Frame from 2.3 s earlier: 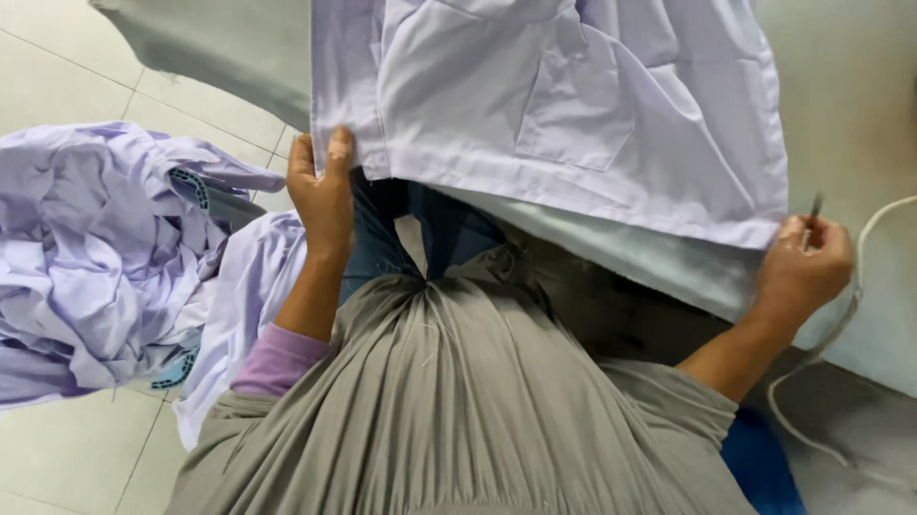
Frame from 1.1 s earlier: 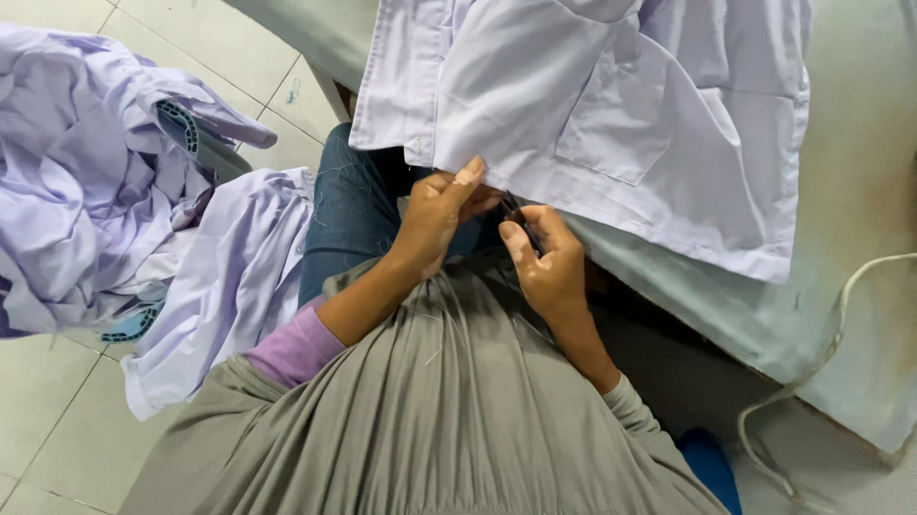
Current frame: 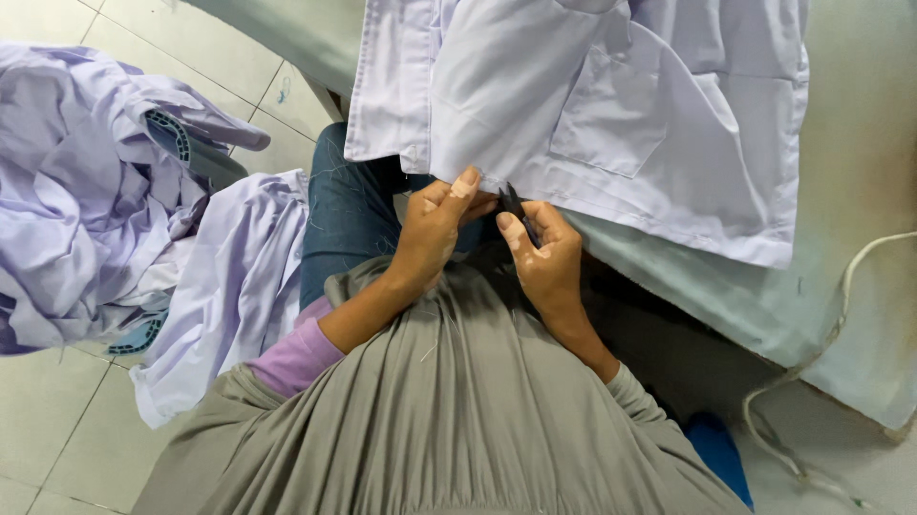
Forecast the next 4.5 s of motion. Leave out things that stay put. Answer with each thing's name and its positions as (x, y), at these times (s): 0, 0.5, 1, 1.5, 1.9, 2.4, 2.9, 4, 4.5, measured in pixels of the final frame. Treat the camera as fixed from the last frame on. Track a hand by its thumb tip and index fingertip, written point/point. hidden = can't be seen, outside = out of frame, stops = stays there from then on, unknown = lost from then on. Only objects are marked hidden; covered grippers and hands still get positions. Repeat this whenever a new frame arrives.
lavender shirt with patch pocket: (580, 107) (585, 105) (603, 108) (612, 111) (615, 111) (615, 111) (610, 115) (585, 109) (578, 109)
black thread snips: (517, 212) (549, 213) (570, 221) (592, 229) (580, 226) (578, 231) (589, 232) (598, 230) (611, 260)
left hand: (474, 176)/(487, 187) (495, 177)/(506, 194) (545, 183)/(547, 203) (564, 193)/(565, 210) (575, 200)/(572, 215) (567, 198)/(565, 213) (561, 201)/(558, 215) (571, 205)/(565, 231) (559, 200)/(553, 224)
right hand: (503, 213)/(505, 218) (527, 208)/(536, 202) (539, 234)/(538, 234) (575, 230)/(579, 231) (568, 221)/(567, 230) (572, 236)/(562, 242) (570, 226)/(577, 225) (576, 215)/(578, 212) (588, 259)/(596, 256)

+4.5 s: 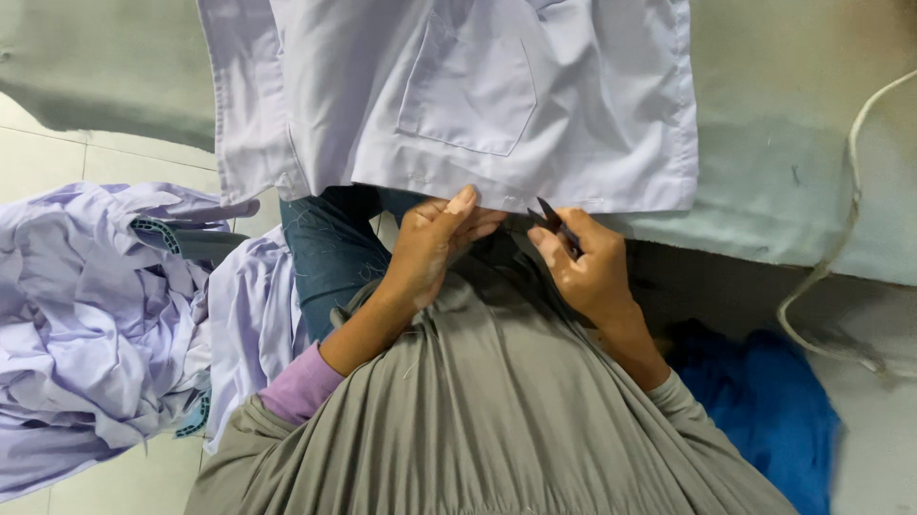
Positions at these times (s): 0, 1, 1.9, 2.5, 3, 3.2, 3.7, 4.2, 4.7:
lavender shirt with patch pocket: (458, 93) (459, 93) (459, 94) (456, 94) (455, 95) (447, 92) (423, 81) (434, 86) (430, 86)
black thread snips: (555, 226) (534, 223) (530, 223) (523, 227) (545, 202) (539, 199) (525, 190) (511, 181) (533, 225)
left hand: (475, 189)/(484, 211) (483, 197)/(499, 217) (465, 196)/(476, 216) (463, 199)/(480, 211) (467, 192)/(480, 211) (447, 189)/(455, 212) (363, 132)/(375, 161) (473, 170)/(477, 198) (457, 159)/(466, 176)
right hand: (532, 233)/(539, 227) (517, 223)/(531, 233) (516, 225)/(521, 242) (507, 228)/(523, 248) (523, 207)/(548, 181) (504, 240)/(505, 255) (520, 216)/(516, 222) (495, 185)/(504, 177) (512, 240)/(519, 224)

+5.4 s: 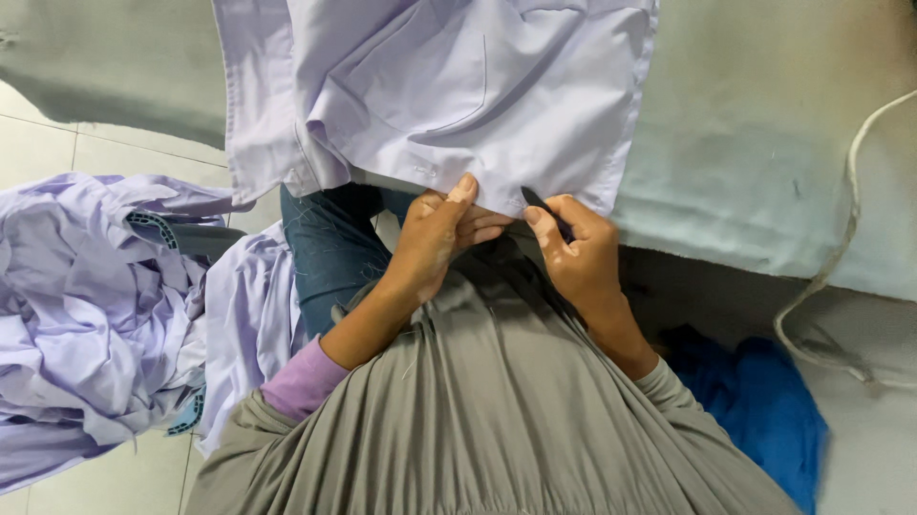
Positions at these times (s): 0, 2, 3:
lavender shirt with patch pocket: (444, 90) outside (459, 82)
black thread snips: (543, 210) hidden (654, 60)
right hand: (528, 209)/(536, 217) (909, 13)/(895, 41) (624, 61)/(609, 74)

